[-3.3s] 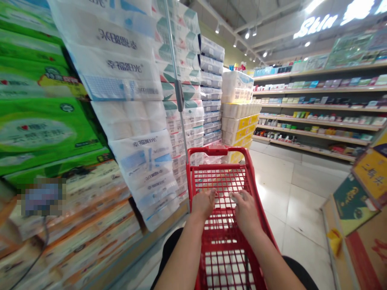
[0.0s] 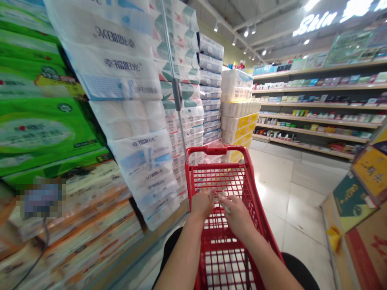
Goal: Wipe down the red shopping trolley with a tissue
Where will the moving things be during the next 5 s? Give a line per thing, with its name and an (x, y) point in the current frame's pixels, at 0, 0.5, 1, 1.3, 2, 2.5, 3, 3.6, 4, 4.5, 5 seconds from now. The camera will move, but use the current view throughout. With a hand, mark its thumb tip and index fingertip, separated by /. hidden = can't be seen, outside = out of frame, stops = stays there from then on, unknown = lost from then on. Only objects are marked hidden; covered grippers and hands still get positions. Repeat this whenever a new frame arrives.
crumpled white tissue: (223, 201) (238, 192) (230, 199) (236, 194) (238, 194) (225, 203) (219, 214) (235, 194) (222, 215) (222, 218) (226, 232)
left hand: (215, 187)/(215, 197) (216, 188)/(217, 197) (215, 188)/(216, 196) (216, 188)/(217, 197) (214, 188)/(216, 198) (215, 188)/(216, 198) (214, 188)/(215, 197) (214, 188)/(216, 197) (215, 189)/(215, 199) (218, 195)/(218, 198) (225, 233)/(231, 215)
right hand: (232, 207)/(223, 196) (240, 200)/(235, 192) (236, 206)/(230, 199) (240, 203)/(236, 196) (240, 200)/(236, 194) (233, 208)/(223, 199) (227, 215)/(221, 214) (239, 200)/(232, 192) (229, 199)/(225, 194) (231, 204)/(230, 194) (233, 204)/(230, 195)

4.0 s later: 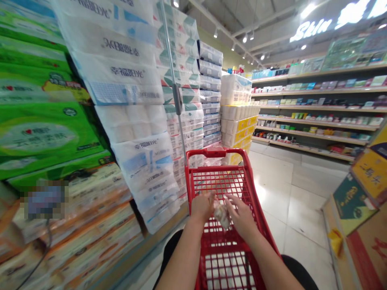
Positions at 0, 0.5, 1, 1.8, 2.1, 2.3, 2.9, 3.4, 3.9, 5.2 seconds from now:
crumpled white tissue: (222, 216) (222, 220) (227, 234) (216, 188) (210, 185) (203, 176) (219, 182) (203, 174) (211, 179) (214, 176)
left hand: (215, 191)/(215, 201) (218, 197)/(218, 200) (225, 234)/(230, 217) (212, 192)/(219, 181) (209, 191)/(214, 184) (205, 187)/(210, 180) (217, 190)/(226, 181) (211, 182)/(212, 172) (213, 186)/(215, 180) (214, 183)/(220, 176)
right hand: (228, 201)/(224, 195) (231, 206)/(229, 196) (233, 206)/(230, 197) stops

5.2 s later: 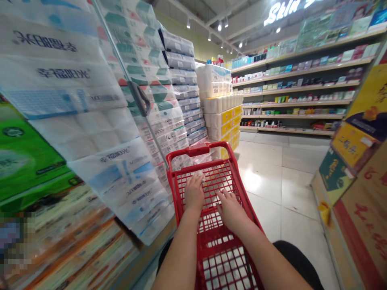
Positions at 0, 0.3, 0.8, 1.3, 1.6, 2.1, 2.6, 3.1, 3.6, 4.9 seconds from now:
crumpled white tissue: (198, 176) (184, 170) (193, 165) (195, 166) (189, 167) (210, 171) (216, 174) (213, 172) (190, 173) (211, 183)
left hand: (198, 185)/(204, 176) (189, 175)/(187, 167) (194, 177)/(198, 165) (195, 175)/(199, 169) (201, 174)/(192, 166) (211, 176)/(214, 170) (210, 180)/(216, 173) (221, 179)/(223, 174) (185, 179)/(189, 174) (209, 177)/(209, 170)

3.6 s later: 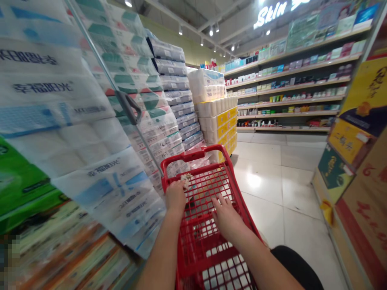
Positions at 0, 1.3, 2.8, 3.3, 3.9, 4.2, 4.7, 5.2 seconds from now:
crumpled white tissue: (185, 181) (207, 191) (202, 193) (201, 194) (193, 229) (211, 191) (210, 198) (209, 182)
left hand: (180, 187)/(185, 182) (204, 185)/(204, 177) (187, 187)/(189, 185) (185, 190)/(188, 188) stops
right hand: (215, 213)/(212, 199) (218, 213)/(212, 199) (210, 192)/(207, 185) (200, 209)/(191, 202) (205, 226)/(194, 230) (217, 199)/(209, 196) (218, 199)/(210, 197) (214, 181)/(208, 179)

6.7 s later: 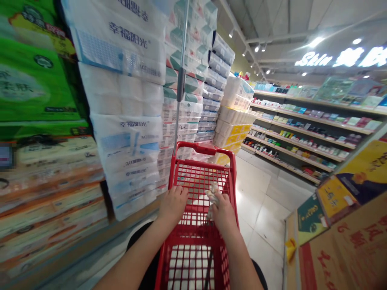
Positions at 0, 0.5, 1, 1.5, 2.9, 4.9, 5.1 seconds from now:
crumpled white tissue: (213, 198) (210, 193) (191, 214) (205, 206) (198, 209) (209, 216) (209, 216)
right hand: (215, 205)/(211, 196) (211, 209)/(206, 196) (199, 217)/(187, 210) (207, 217)/(196, 211) (203, 223)/(194, 220) unknown

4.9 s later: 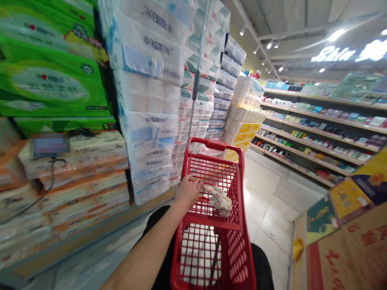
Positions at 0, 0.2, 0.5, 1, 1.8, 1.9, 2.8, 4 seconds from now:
crumpled white tissue: (220, 200) (220, 200) (210, 194) (218, 190) (221, 190) (216, 192) (228, 188) (214, 190)

